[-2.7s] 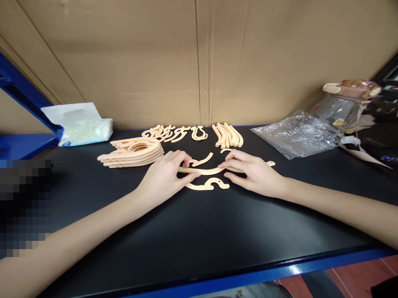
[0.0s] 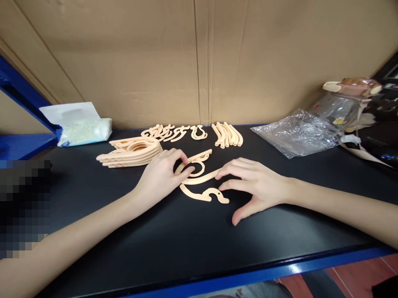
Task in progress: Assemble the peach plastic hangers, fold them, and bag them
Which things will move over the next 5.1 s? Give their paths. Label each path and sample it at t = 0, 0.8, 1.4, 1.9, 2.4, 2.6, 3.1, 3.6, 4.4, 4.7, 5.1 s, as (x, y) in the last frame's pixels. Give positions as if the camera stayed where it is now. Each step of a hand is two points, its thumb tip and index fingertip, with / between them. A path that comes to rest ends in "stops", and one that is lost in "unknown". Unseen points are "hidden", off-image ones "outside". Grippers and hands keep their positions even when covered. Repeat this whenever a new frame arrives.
peach folding plastic hanger: (194, 169) (196, 168) (194, 167) (186, 164) stops
small notched peach hanger extension: (205, 195) (205, 195) (243, 193) (230, 181) (228, 180) (228, 182) (227, 181) (227, 184) (227, 184) (228, 183) (226, 188)
left hand: (193, 167)/(186, 167) (196, 167)/(195, 159) (206, 181)/(197, 178) (208, 184)/(211, 175) (208, 183)/(207, 185) (208, 183)/(208, 184) (208, 186)/(216, 181) (212, 187)/(216, 183) (212, 187)/(218, 184) (213, 188)/(220, 181) (214, 187)/(218, 185)
right hand: (233, 226)/(222, 193) (223, 213)/(223, 189) (231, 172)/(228, 178) (227, 182)/(230, 186) (225, 181)/(224, 184) (225, 183)/(223, 186) (226, 181)/(224, 185) (226, 185)/(223, 188) (228, 186)/(227, 189) (228, 182)/(228, 187) (228, 189)/(227, 190)

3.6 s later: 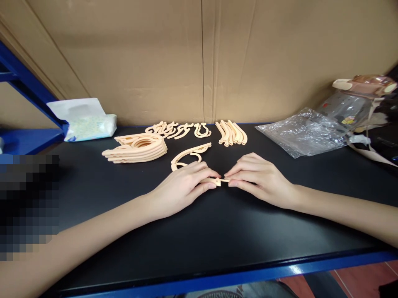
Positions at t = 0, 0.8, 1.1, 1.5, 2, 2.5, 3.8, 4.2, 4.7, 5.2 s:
peach folding plastic hanger: (190, 161) (190, 162) (191, 161) (191, 163) (191, 162) (190, 162) (191, 163) (196, 174) (198, 177) (200, 179)
small notched peach hanger extension: (232, 181) (232, 181) (233, 180) (231, 185) (234, 181) (235, 183) (231, 193) (228, 180) (222, 184) (224, 185)
left hand: (216, 184)/(220, 180) (216, 184)/(222, 181) (217, 185)/(224, 179) (218, 184)/(223, 183) (218, 187)/(225, 183) (217, 187)/(224, 184) (218, 193)/(218, 187) (198, 164)/(200, 148) (199, 167)/(199, 151) (199, 163)/(201, 164)
right hand: (231, 183)/(227, 186) (233, 184)/(232, 187) (233, 180)/(233, 184) (233, 187)/(232, 188) (229, 185)/(229, 183) (230, 186)/(233, 189) (231, 197)/(239, 200) (234, 196)/(226, 199) (239, 194)/(225, 200) (228, 217)/(221, 185)

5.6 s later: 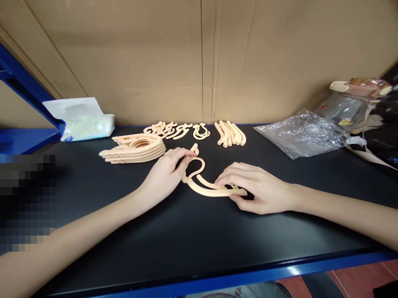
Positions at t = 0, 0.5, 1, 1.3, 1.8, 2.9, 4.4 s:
peach folding plastic hanger: (201, 177) (202, 176) (206, 178) (211, 177) (220, 181) (215, 181) (199, 178)
small notched peach hanger extension: (215, 185) (218, 178) (216, 177) (219, 176) (226, 174) (211, 172) hidden
left hand: (192, 157)/(197, 157) (178, 170)/(201, 162) (192, 167)/(203, 161) (195, 170)/(206, 162) (202, 177)/(206, 156) (214, 199)/(216, 161) (189, 186)/(193, 171)
right hand: (233, 195)/(218, 190) (234, 180)/(218, 181) (230, 174)/(227, 170) (231, 173)/(228, 172) (227, 176)/(227, 171) (226, 206)/(214, 176) (227, 197)/(217, 178)

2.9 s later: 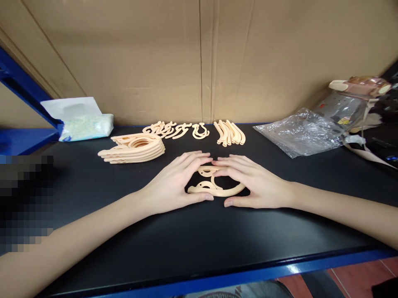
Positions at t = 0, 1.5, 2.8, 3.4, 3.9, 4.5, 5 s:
peach folding plastic hanger: (215, 180) (198, 177) (138, 182) (127, 179) (121, 177) stops
left hand: (213, 198)/(215, 161) (188, 186)/(192, 171) (160, 194)/(163, 192) (147, 195)/(155, 189) (141, 195)/(153, 189) (130, 184)/(139, 180) (127, 187)/(141, 175)
right hand: (225, 206)/(213, 176) (226, 196)/(216, 177) (226, 194)/(218, 183) stops

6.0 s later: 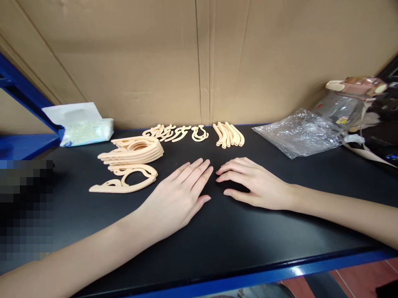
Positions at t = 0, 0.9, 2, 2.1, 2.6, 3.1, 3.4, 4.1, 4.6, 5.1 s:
small notched peach hanger extension: (183, 133) (183, 133) (189, 138) (189, 141) (215, 163) (218, 168) stops
small notched peach hanger extension: (176, 132) (176, 132) (176, 132) (176, 132) (176, 132) (176, 132) (176, 132) (177, 133) (184, 141) (205, 161)
left hand: (209, 195)/(212, 170) (203, 167)/(195, 153) (193, 150)/(187, 149) (190, 152)/(186, 152) (193, 176)/(199, 180) (203, 179)/(203, 184) (198, 158)/(193, 151) (193, 151)/(179, 138) (193, 153)/(185, 150) (217, 175)/(208, 174)
right hand: (226, 193)/(218, 184) (227, 190)/(218, 182) (227, 190)/(219, 181) (227, 190)/(220, 181) (232, 172)/(222, 164) (230, 175)/(220, 168) stops

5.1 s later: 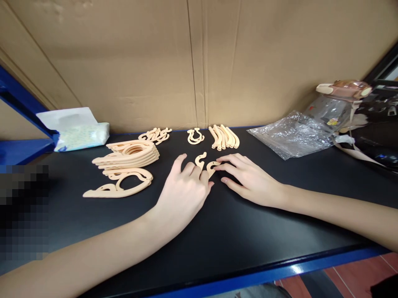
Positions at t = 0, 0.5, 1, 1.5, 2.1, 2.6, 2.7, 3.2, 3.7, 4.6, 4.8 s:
small notched peach hanger extension: (199, 165) (205, 167) (204, 170) (204, 170) (204, 170) (204, 170) (204, 170) (205, 169) stops
peach plastic hanger hook: (193, 137) (193, 137) (193, 137) (190, 137) (181, 147) (190, 150) (194, 154) (195, 162) (197, 164) stops
long curved peach hanger arm: (235, 137) (235, 137) (235, 137) (235, 137) (235, 137) (235, 137) (235, 137) (235, 137) (237, 136) (248, 153) (230, 180)
left hand: (211, 178)/(203, 177) (204, 179)/(206, 175) (204, 162)/(199, 145) (206, 162)/(193, 145) (199, 160)/(193, 157) (198, 160)/(191, 161) (196, 162)/(193, 166) (199, 173)/(199, 173) (206, 183)/(210, 177) (207, 184)/(209, 168) (207, 185)/(210, 167)
right hand: (224, 178)/(214, 171) (224, 178)/(213, 171) (223, 179)/(213, 171) (223, 179)/(214, 172) (223, 179)/(214, 171) (224, 180)/(214, 171) (223, 180)/(214, 172) (234, 140)/(228, 133) (235, 132)/(231, 135) (244, 149)/(249, 156) (231, 169)/(229, 170)

